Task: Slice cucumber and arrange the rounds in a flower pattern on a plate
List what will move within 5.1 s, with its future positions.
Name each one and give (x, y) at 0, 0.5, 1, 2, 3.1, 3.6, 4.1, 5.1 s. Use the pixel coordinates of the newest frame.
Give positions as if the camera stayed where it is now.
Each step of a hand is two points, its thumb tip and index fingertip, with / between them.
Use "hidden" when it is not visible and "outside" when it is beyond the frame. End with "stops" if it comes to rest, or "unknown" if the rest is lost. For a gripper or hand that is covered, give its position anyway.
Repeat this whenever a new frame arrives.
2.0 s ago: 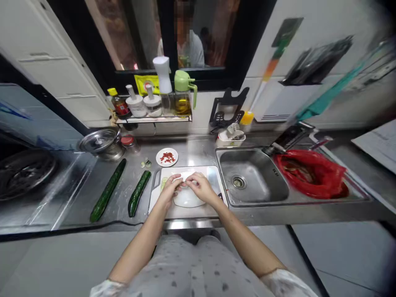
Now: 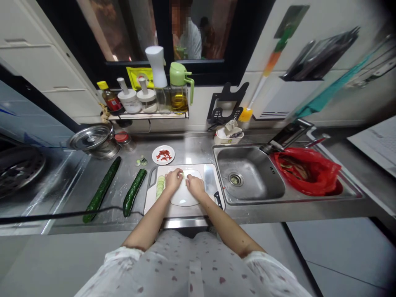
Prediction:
thin cucumber slice: hidden hidden hidden hidden (160, 199) (157, 199) (159, 197) (176, 186)
left hand: (181, 175)/(183, 172) (181, 176)/(182, 173) (182, 174)/(183, 171) (182, 175)/(183, 172) (157, 197)/(156, 196) (160, 199)/(155, 198) (160, 196)/(157, 197) (168, 181)/(179, 188)
right hand: (187, 179)/(188, 179) (186, 183)/(185, 179) (186, 181)/(185, 178) (187, 183)/(186, 178) (202, 190)/(203, 182) (200, 190)/(202, 183) (200, 190)/(203, 182) (181, 183)/(179, 183)

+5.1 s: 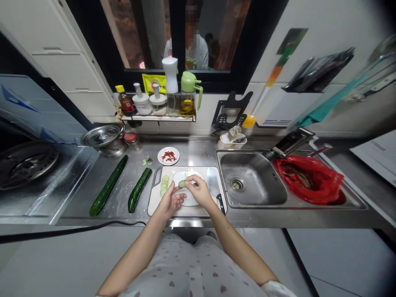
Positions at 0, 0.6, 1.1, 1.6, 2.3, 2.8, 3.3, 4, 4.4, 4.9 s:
thin cucumber slice: (182, 184) (182, 179) (182, 178) (183, 179) (187, 175) stops
left hand: (174, 179)/(184, 187) (183, 181)/(180, 171) (183, 181)/(180, 173) (184, 180)/(180, 176) (185, 178)/(183, 176) (183, 179)/(183, 177) (183, 178)/(183, 177) (185, 178)/(184, 179) stops
right hand: (186, 181)/(185, 182) (188, 182)/(187, 183) (184, 183)/(186, 184) (187, 182)/(187, 183) (194, 176)/(192, 175) (192, 175)/(190, 175) (193, 175)/(191, 175) stops

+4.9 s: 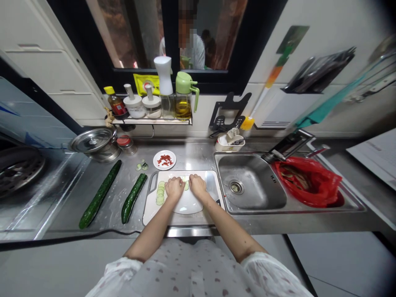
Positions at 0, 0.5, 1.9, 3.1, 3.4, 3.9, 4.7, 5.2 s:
thin cucumber slice: hidden hidden (159, 201) (169, 199) (172, 198) (178, 195) (180, 193) (185, 195)
left hand: (183, 181)/(181, 184) (183, 181)/(181, 183) (156, 204)/(154, 203) unknown
right hand: (190, 180)/(190, 179) (190, 181)/(190, 181) (199, 200)/(196, 202) (198, 202)/(195, 204) (189, 196)/(187, 195) (183, 193)/(181, 194) (184, 197)/(183, 199) (190, 199)/(188, 200)

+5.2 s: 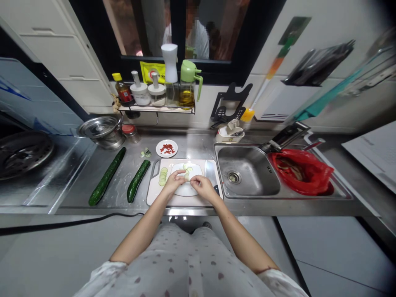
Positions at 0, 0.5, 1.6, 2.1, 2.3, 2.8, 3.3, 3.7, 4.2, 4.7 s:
thin cucumber slice: (187, 177) (192, 180) (194, 180) (194, 179) (195, 178) stops
left hand: (189, 179)/(186, 172) (193, 182)/(192, 175) (194, 182)/(194, 178) (195, 179)/(195, 176) (195, 179)/(195, 175) stops
right hand: (192, 182)/(190, 182) (198, 183)/(195, 184) (198, 187)/(196, 184) (199, 185)/(197, 181) (199, 184)/(197, 180) (199, 184)/(198, 181) (199, 184)/(198, 181) (199, 184)/(198, 180) (199, 184)/(198, 180) (202, 183)/(200, 178)

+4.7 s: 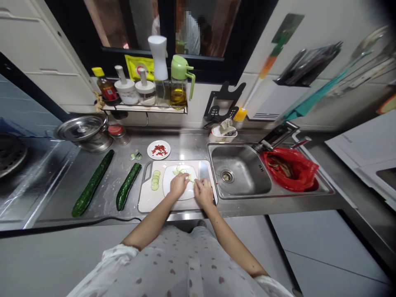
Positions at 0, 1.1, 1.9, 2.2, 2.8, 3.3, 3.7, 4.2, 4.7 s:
left hand: (188, 179)/(189, 175) (150, 189)/(150, 186) (151, 188)/(149, 187) (152, 188)/(150, 187) stops

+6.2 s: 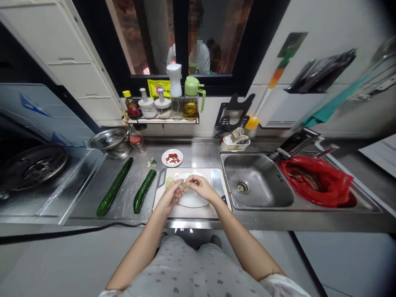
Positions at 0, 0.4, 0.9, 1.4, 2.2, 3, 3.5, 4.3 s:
thin cucumber slice: (184, 185) (185, 181) (184, 180) (186, 179) (193, 182) (201, 187) stops
left hand: (182, 180)/(184, 180) (185, 183)/(181, 176) (184, 183)/(180, 175) (185, 184)/(180, 177) (193, 186)/(189, 183) (197, 191)/(198, 190) (198, 189)/(198, 189) (200, 189)/(199, 189)
right hand: (186, 183)/(187, 184) (187, 183)/(188, 185) (185, 183)/(187, 185) (187, 183)/(191, 183) (197, 181)/(197, 182) (203, 187)/(204, 187) (204, 187)/(205, 185) (207, 186)/(206, 186)

